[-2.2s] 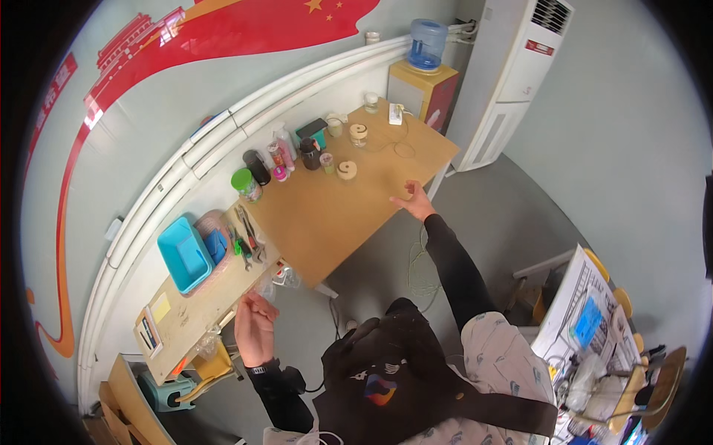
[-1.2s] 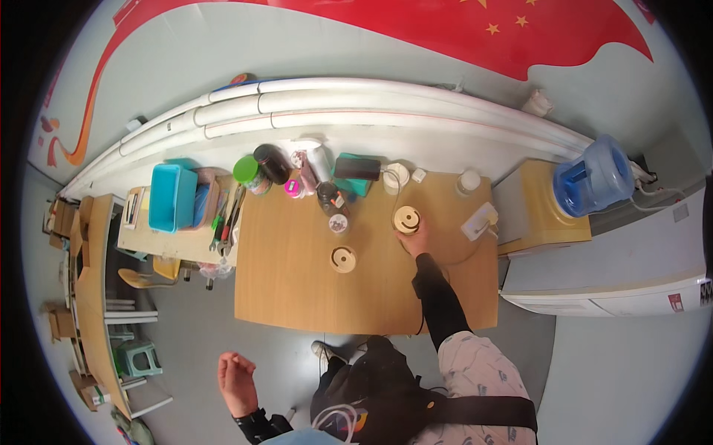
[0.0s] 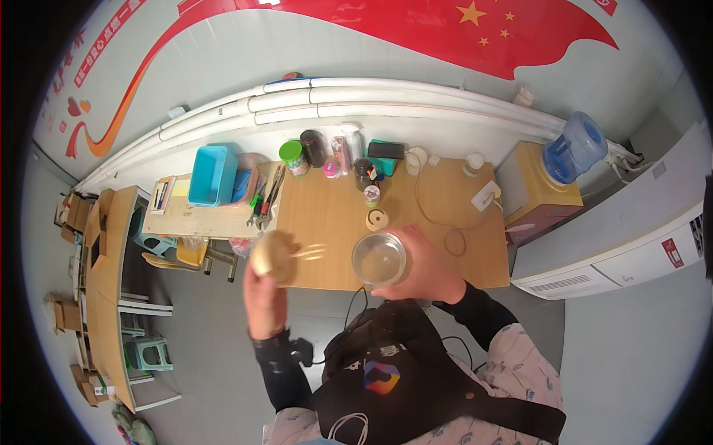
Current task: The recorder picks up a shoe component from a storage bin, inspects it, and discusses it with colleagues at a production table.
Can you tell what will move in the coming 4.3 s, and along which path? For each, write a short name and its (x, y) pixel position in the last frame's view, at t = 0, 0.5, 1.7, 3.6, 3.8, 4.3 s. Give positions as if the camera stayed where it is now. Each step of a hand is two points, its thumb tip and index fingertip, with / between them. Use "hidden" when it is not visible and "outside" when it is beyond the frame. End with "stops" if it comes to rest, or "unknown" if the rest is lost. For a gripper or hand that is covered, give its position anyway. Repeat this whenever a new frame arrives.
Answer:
clear glass cup: (379, 259) (384, 363) (355, 410) (382, 411) (377, 402) (382, 424)
round wooden cup lid: (274, 257) (215, 324) stops
left hand: (270, 271)/(270, 233) (199, 332)/(205, 310) stops
right hand: (378, 288)/(379, 233) (382, 375)/(355, 300) (328, 438)/(313, 385) (353, 439)/(339, 361) (345, 422)/(342, 340) outside/(344, 378)

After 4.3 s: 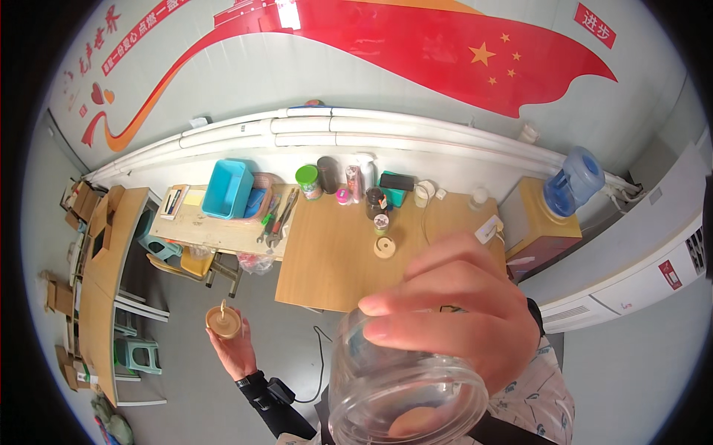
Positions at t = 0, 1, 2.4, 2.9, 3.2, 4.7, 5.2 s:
clear glass cup: (403, 384) (399, 381) (409, 345) (419, 373) (419, 382) (425, 381) (424, 342)
right hand: (374, 416)/(380, 323) (370, 405)/(377, 370) (379, 367)/(391, 270) (384, 400)/(404, 317) (403, 371)/(404, 347) (380, 417)/(411, 380) (383, 379)/(417, 270)

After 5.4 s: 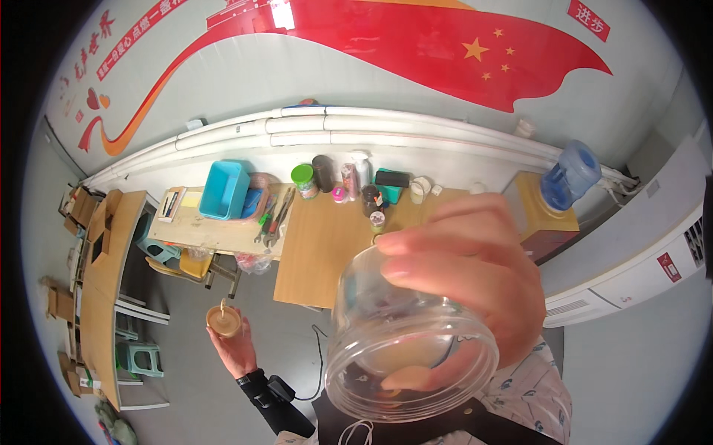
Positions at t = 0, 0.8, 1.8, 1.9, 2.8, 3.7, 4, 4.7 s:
clear glass cup: (408, 336) (406, 357) (412, 375) (412, 377) (427, 342) (426, 332) (429, 359) (437, 379)
right hand: (371, 369)/(394, 264) (371, 380)/(398, 334) (389, 398)/(405, 393) (405, 403)/(404, 394) (380, 379)/(418, 270) (388, 368)/(424, 272) (388, 376)/(436, 323) (374, 398)/(460, 433)

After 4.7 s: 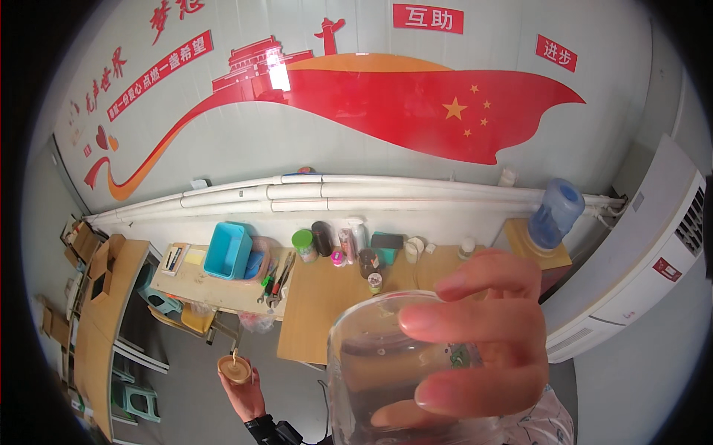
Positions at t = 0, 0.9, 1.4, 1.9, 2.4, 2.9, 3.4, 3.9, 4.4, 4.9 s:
clear glass cup: (403, 373) (413, 373) (404, 348) (388, 325) (400, 323) (401, 300) (393, 290) (393, 290) hidden hidden
round wooden cup lid: (234, 368) (236, 362) (235, 359) (242, 313) (399, 314) (399, 293) (393, 284) (393, 284) hidden hidden
left hand: (219, 371)/(227, 356) (221, 367)/(227, 354) (219, 362)/(227, 349) (238, 320)/(233, 293) (406, 328)/(398, 293) (309, 344)/(300, 332) (178, 396)/(184, 377) unknown
right hand: (365, 401)/(414, 399) (362, 404)/(429, 432) (351, 382)/(424, 403) (385, 346)/(390, 285) (393, 326)/(397, 304) (392, 302)/(403, 286) (391, 308)/(395, 301) outside unknown

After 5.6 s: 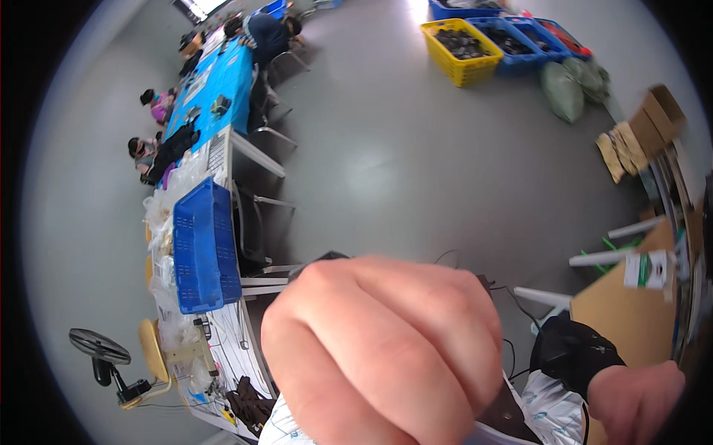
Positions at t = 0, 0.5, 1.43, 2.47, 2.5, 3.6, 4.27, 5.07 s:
left hand: (409, 443)/outside outside (304, 20)/(304, 22) outside outside outside (262, 1)/(262, 2) (234, 41)/(234, 43)

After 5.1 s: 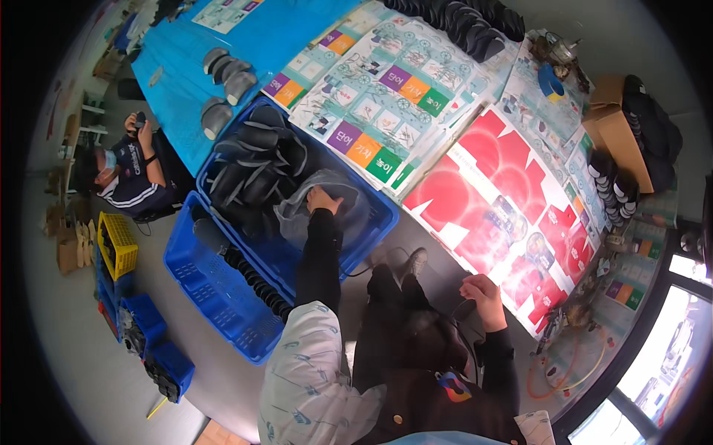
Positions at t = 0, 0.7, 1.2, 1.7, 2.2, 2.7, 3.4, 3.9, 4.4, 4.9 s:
stack of flat dark gray shoe pieces: hidden (326, 207) (312, 215) (374, 258) (364, 250) (339, 268) (310, 277) (300, 282) (301, 291) (306, 292)
left hand: (342, 195)/(318, 183) (339, 213)/(334, 203) (327, 223)/(317, 217) (358, 253)/(362, 246) (346, 251)/(349, 237) (321, 274)/(315, 263) (298, 286)/(294, 277) (290, 287)/(287, 280) (287, 295)/(284, 286) (293, 296)/(290, 286)
right hand: (467, 283)/(463, 280) (430, 260)/(428, 256) (421, 268)/(420, 259) (391, 259)/(403, 222) (404, 233)/(415, 233) (363, 244)/(374, 237) (318, 225)/(317, 211) (208, 291)/(165, 218) (138, 282)/(90, 219) (202, 258)/(174, 221)

